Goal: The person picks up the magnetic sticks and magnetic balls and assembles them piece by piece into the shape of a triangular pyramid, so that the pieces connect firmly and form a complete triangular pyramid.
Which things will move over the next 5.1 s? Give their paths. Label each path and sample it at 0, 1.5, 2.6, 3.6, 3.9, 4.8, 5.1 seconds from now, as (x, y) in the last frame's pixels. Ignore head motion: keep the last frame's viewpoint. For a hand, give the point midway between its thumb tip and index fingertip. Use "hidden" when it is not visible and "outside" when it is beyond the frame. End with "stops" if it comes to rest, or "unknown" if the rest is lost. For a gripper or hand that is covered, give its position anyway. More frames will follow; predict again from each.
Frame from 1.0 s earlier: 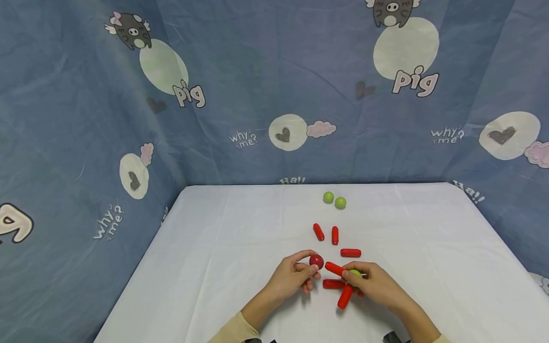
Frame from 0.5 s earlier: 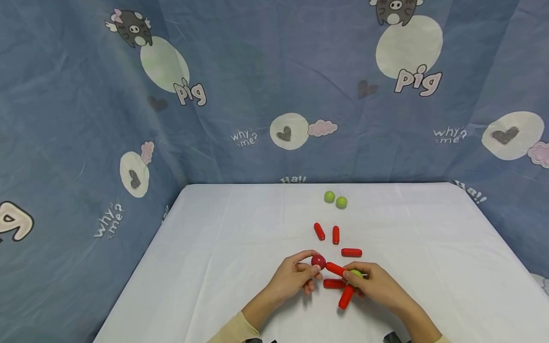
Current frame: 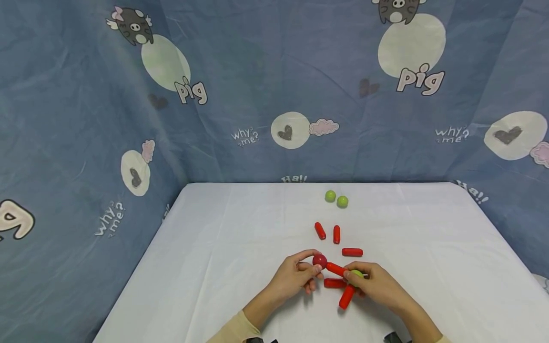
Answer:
dark red magnetic ball: (320, 261) (327, 262) (334, 254) (343, 247) stops
two red magnetic sticks joined by a green ball: (353, 279) (356, 284) (360, 280) (366, 276) stops
red magnetic stick: (335, 283) (335, 283) (335, 283) (335, 280) (333, 276) (330, 267) (329, 264)
left hand: (315, 261) (322, 261) (323, 275) (323, 282) (322, 279) (319, 273) (319, 271)
right hand: (332, 273) (330, 279) (336, 273) (341, 265) stops

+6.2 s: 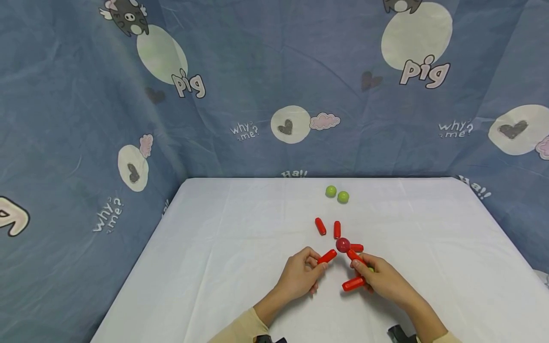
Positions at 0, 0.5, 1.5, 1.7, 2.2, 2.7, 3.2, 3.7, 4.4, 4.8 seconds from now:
dark red magnetic ball: (342, 245) (341, 246) (341, 246) (341, 247) (341, 246) (341, 245) (343, 248) (346, 252) (352, 260) (353, 262)
two red magnetic sticks joined by a green ball: (365, 273) (364, 275) (364, 275) (364, 274) (364, 274) (363, 276) (361, 282) (359, 288) (360, 300) (361, 302)
red magnetic stick: (327, 257) (326, 257) (326, 257) (326, 256) (327, 257) (328, 256) (328, 256) (329, 258) (334, 264) (336, 266)

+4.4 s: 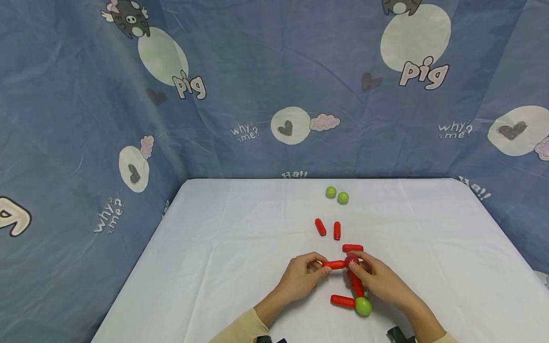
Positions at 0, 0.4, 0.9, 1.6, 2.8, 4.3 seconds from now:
left hand: (322, 266) (324, 268) (324, 267) (309, 214) (318, 189) (324, 190)

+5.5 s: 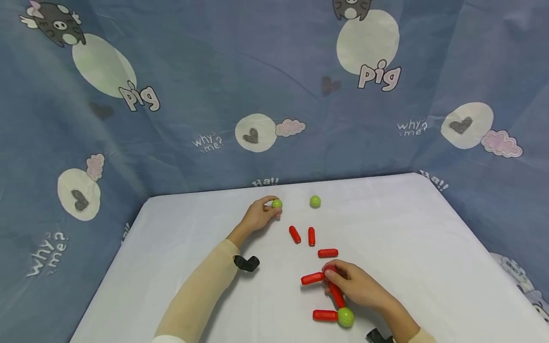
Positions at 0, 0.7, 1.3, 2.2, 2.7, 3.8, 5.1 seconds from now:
two red magnetic sticks joined by a green ball: (341, 311) (341, 312) (341, 312) (340, 312) (341, 311) (337, 304) (333, 303)
red magnetic stick: (312, 278) (312, 280) (311, 280) (311, 280) (311, 278) (313, 268) (315, 264)
green magnetic ball: (277, 205) (275, 218) (275, 229) (276, 242) (283, 249) (292, 260) (296, 264)
left hand: (272, 203) (270, 216) (269, 226) (272, 240) (278, 247) (288, 258) (291, 263)

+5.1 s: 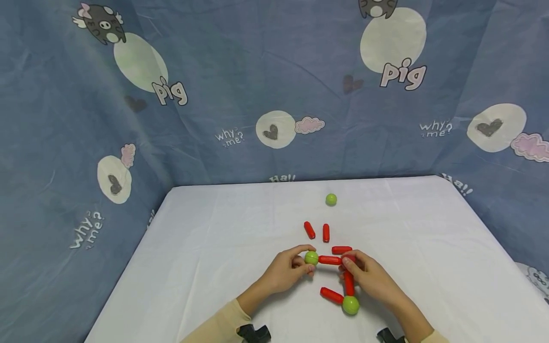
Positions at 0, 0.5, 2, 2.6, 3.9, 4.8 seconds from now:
red magnetic stick: (330, 260) (330, 261) (329, 264) (330, 265) (329, 272) (329, 272)
green magnetic ball: (311, 258) (312, 257) (310, 262) (311, 266) (312, 278) (313, 279)
left hand: (306, 257) (307, 257) (307, 263) (307, 270) (306, 281) (306, 281)
right hand: (331, 260) (330, 261) (329, 262) (330, 262) (333, 264) (322, 293)

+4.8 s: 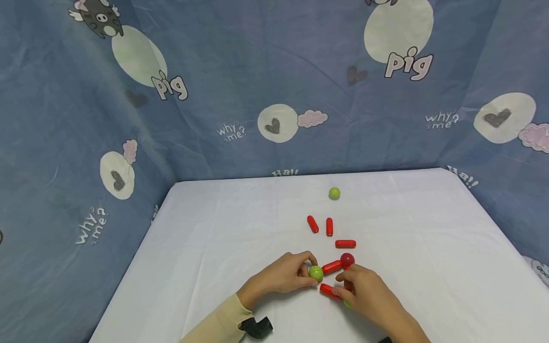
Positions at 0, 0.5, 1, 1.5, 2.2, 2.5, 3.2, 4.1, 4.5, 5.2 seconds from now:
dark red magnetic ball: (347, 259) (347, 259) (347, 259) (347, 259) (347, 259) (347, 259) (346, 256) (342, 256) (335, 256) (332, 256)
green magnetic ball: (316, 273) (316, 273) (316, 273) (315, 273) (316, 273) (316, 274) (317, 273) (316, 275) (314, 282) (313, 284)
left hand: (309, 275) (309, 275) (309, 275) (307, 275) (308, 275) (308, 275) (309, 276) (308, 278) (305, 285) (309, 289)
right hand: (326, 287) (324, 293) (327, 298) (325, 295) (325, 293) (325, 293) (327, 291) (325, 290) (325, 290) (328, 276)

